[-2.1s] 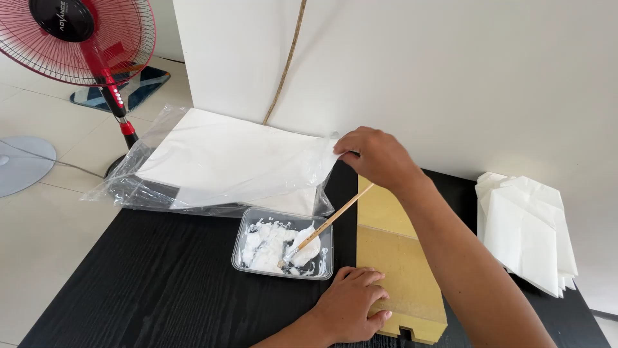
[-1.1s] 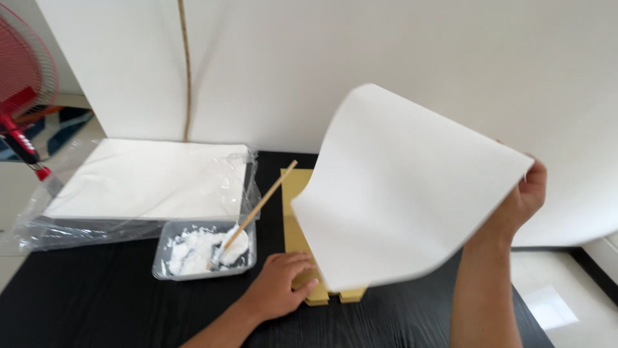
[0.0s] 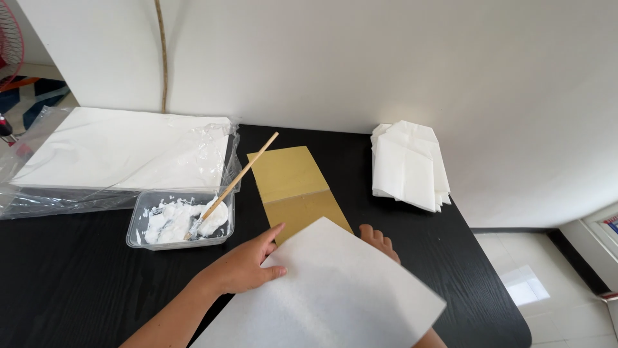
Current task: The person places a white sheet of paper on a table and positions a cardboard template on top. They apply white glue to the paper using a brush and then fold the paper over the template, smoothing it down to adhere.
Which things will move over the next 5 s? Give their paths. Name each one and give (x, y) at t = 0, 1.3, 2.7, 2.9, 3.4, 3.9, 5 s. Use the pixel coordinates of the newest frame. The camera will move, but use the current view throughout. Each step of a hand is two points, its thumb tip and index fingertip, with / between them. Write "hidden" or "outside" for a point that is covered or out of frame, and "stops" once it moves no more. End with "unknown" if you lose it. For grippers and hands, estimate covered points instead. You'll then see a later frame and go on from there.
white sheet of paper: (323, 295) (315, 285) (319, 291) (316, 294) (319, 286) stops
yellow-brown cardboard template: (301, 208) (397, 136) (334, 228) (330, 231) (329, 232) (320, 233) (320, 235)
left hand: (285, 270)/(281, 221) (288, 244)/(304, 205) (304, 313)/(277, 235) (291, 301)/(274, 236) (288, 270)/(270, 234) (292, 271)/(276, 230) (296, 283)/(281, 234)
right hand: (362, 239)/(363, 236) (424, 179)/(434, 171) (367, 278)/(381, 251) (358, 292)/(378, 260) (359, 292)/(378, 258) (346, 291)/(357, 254) (338, 248)/(355, 205)

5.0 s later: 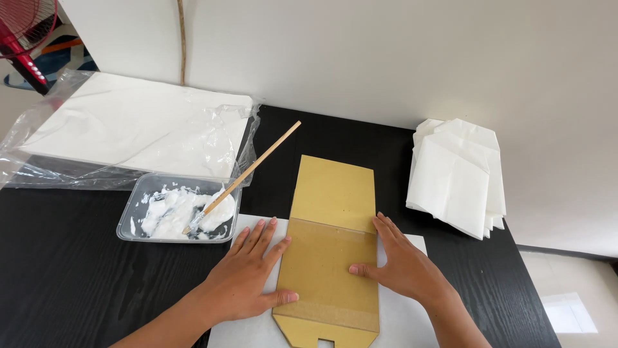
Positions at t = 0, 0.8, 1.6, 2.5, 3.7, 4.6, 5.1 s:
left hand: (297, 296)/(288, 237) (298, 286)/(291, 233) (298, 292)/(293, 242) (293, 302)/(286, 247) (293, 281)/(286, 237) (276, 247)/(269, 214) (284, 255)/(265, 217)
right hand: (350, 266)/(378, 215) (360, 263)/(381, 230) (382, 263)/(390, 231) (379, 266)/(397, 245) (361, 264)/(375, 216) (348, 284)/(364, 226) (348, 286)/(366, 224)

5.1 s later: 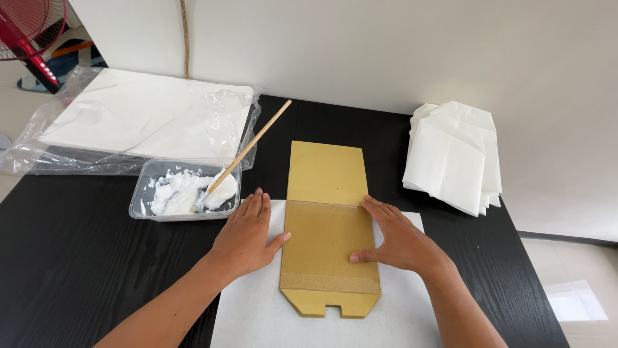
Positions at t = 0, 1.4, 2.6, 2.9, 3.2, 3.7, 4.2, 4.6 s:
white sheet of paper: (328, 278) (338, 281) (342, 278) stops
left hand: (286, 234)/(268, 200) (273, 235)/(250, 249) (308, 218)/(287, 208) (304, 240)/(298, 217) (308, 252)/(299, 219) (311, 262)/(302, 215) stops
right hand: (347, 262)/(365, 205) (412, 213)/(406, 192) (354, 243)/(360, 201) (355, 243)/(360, 202) (353, 246)/(359, 207) (348, 238)/(363, 197) stops

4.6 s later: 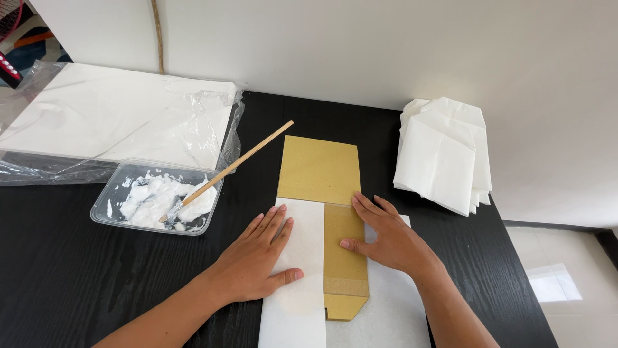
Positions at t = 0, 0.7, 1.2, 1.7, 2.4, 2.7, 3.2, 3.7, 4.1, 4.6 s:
left hand: (303, 273)/(292, 219) (304, 275)/(292, 220) (306, 282)/(297, 223) (306, 309)/(299, 222) (302, 338)/(301, 243) outside/(301, 244) outside/(309, 265) (304, 258)/(303, 242) (319, 252)/(314, 226) (321, 270)/(316, 225)
right hand: (341, 242)/(356, 198) (345, 245)/(354, 199) (345, 243)/(353, 199) (344, 242)/(352, 198) (346, 244)/(353, 199) (346, 244)/(354, 200) (346, 244)/(354, 199) (342, 245)/(351, 204) (343, 245)/(351, 202) (386, 237)/(396, 202)

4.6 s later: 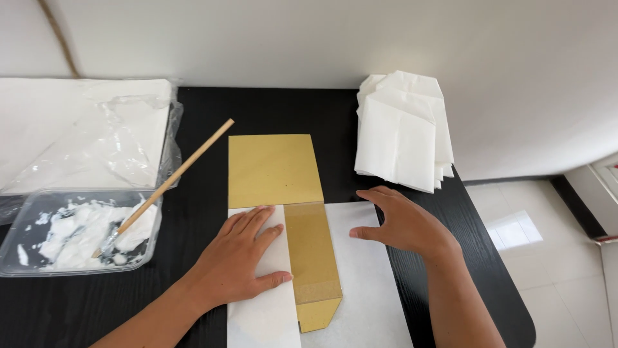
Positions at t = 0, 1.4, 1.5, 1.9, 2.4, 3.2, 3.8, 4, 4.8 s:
left hand: (290, 276)/(280, 228) (292, 280)/(280, 215) (293, 280)/(280, 214) (291, 279)/(281, 215) (289, 271)/(283, 222) (293, 271)/(283, 216) (294, 287)/(304, 252) (292, 290)/(303, 253) (296, 305)/(312, 270)
right hand: (352, 232)/(360, 192) (348, 200)/(347, 208) (348, 199)/(347, 206) (346, 181)/(332, 206) (333, 215)/(336, 215) (375, 248)/(373, 270) (396, 312)/(395, 307) (397, 315)/(393, 314) (383, 270)/(387, 287)

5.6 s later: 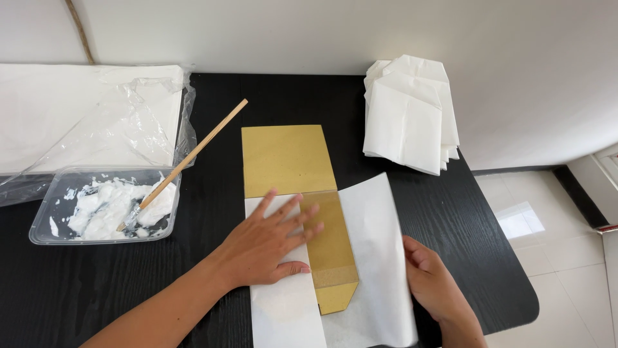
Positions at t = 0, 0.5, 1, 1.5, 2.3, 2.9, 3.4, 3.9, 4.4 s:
white sheet of paper: (320, 271) (318, 271) (306, 277) (310, 276) (288, 265) (283, 250) stops
left hand: (310, 270)/(324, 225) (300, 250)/(300, 212) (298, 248)/(286, 197) (302, 249)/(289, 198) (288, 225)/(292, 195) (285, 224)/(288, 192) (285, 221)/(284, 186) (283, 213)/(282, 180) (282, 212)/(282, 180)
right hand: (389, 256)/(374, 242) (361, 253)/(349, 225) (331, 246)/(339, 208) (306, 240)/(321, 204) (275, 299)/(293, 244) outside/(300, 326) (335, 345)/(330, 309) outside/(230, 279) outside/(221, 275)

